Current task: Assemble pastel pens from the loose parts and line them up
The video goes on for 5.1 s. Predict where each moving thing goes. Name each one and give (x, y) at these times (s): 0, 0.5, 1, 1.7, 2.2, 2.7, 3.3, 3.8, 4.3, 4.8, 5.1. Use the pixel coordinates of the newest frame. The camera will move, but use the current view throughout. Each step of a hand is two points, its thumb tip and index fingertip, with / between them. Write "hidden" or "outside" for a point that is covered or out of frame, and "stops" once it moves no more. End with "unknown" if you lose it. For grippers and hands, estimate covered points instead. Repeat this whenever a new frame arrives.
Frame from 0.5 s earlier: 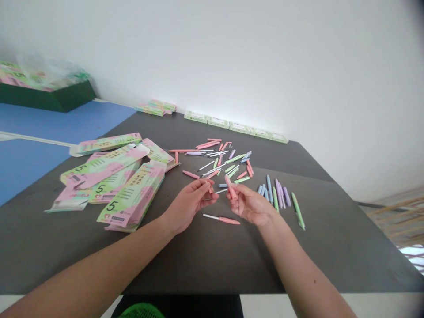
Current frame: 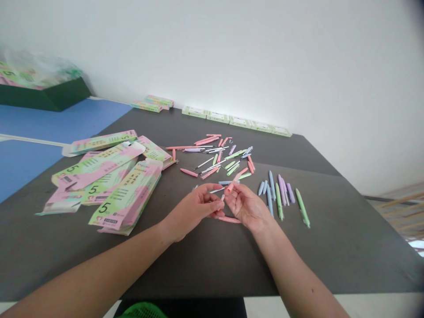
pink pen tip section with white refill: (226, 219) (226, 219) (226, 219) (221, 204) (218, 199) (219, 199) (221, 199) (219, 199) (222, 201) stops
pink pen upper barrel: (230, 187) (227, 187) (216, 183) (186, 166) (191, 174) (202, 185) (200, 184) (199, 186) (201, 184) (197, 184) (197, 184)
left hand: (226, 204)/(224, 189) (222, 200)/(218, 191) (218, 198)/(221, 193) (195, 176)/(198, 171) (203, 181)/(206, 179) (217, 193)/(216, 191) (217, 194)/(219, 193) (218, 196)/(220, 197) (219, 196)/(222, 196) (218, 194)/(220, 194) (218, 193)/(219, 194)
right hand: (232, 184)/(232, 186) (225, 190)/(223, 193) (222, 192)/(218, 198) (221, 204)/(221, 210) (219, 201)/(219, 205) (219, 201)/(219, 204) (218, 201)/(217, 185) (218, 201)/(216, 183) (218, 204)/(225, 180) (222, 197)/(224, 179) (222, 197)/(222, 181)

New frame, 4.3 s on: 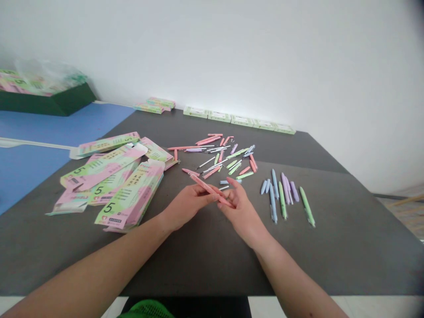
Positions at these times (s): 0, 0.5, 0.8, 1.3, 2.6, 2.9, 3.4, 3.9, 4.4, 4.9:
pink pen tip section with white refill: (223, 200) (223, 197) (224, 197) (226, 205) (217, 195) (212, 201) (218, 205) (216, 203) (262, 209) (259, 222)
pink pen upper barrel: (202, 184) (198, 183) (198, 183) (204, 185) (203, 176) (196, 183) (200, 185) (199, 183) (254, 191) (254, 196)
left hand: (220, 195)/(223, 196) (219, 193)/(222, 193) (218, 193)/(220, 193) (221, 196)/(225, 198) (202, 176)/(219, 182) (190, 169)/(203, 179) (190, 170)/(203, 177) (187, 167)/(206, 174) (188, 170)/(204, 170) (191, 171)/(204, 171)
right hand: (219, 203)/(226, 179) (223, 196)/(225, 179) (223, 196)/(224, 180) (225, 193)/(219, 183) (222, 199)/(214, 185) (216, 201)/(211, 189) (216, 202)/(210, 192) (216, 202)/(209, 193) (263, 211)/(262, 200) (257, 202)/(260, 199)

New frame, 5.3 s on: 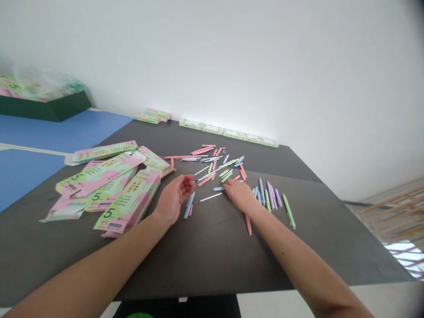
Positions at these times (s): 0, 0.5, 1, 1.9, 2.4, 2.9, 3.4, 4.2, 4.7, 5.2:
blue pen tip section: (221, 188) (216, 186) (227, 199) (226, 207) (226, 207) (226, 207) (226, 207) hidden hidden hidden
blue pen upper barrel with white refill: (239, 161) (239, 161) (239, 161) (236, 163) (234, 161) (232, 160) (229, 157) (213, 187) (219, 190) (225, 192)
left hand: (185, 177)/(192, 178) (207, 189)/(212, 188) (208, 193)/(211, 198) (208, 192)/(209, 200) (207, 191)/(210, 199) (207, 191)/(208, 199) (208, 191)/(211, 196) (201, 184)/(198, 183) outside/(236, 312) outside
right hand: (228, 189)/(227, 191) (219, 192)/(218, 191) (230, 202)/(232, 204) (236, 156)/(239, 154) unknown

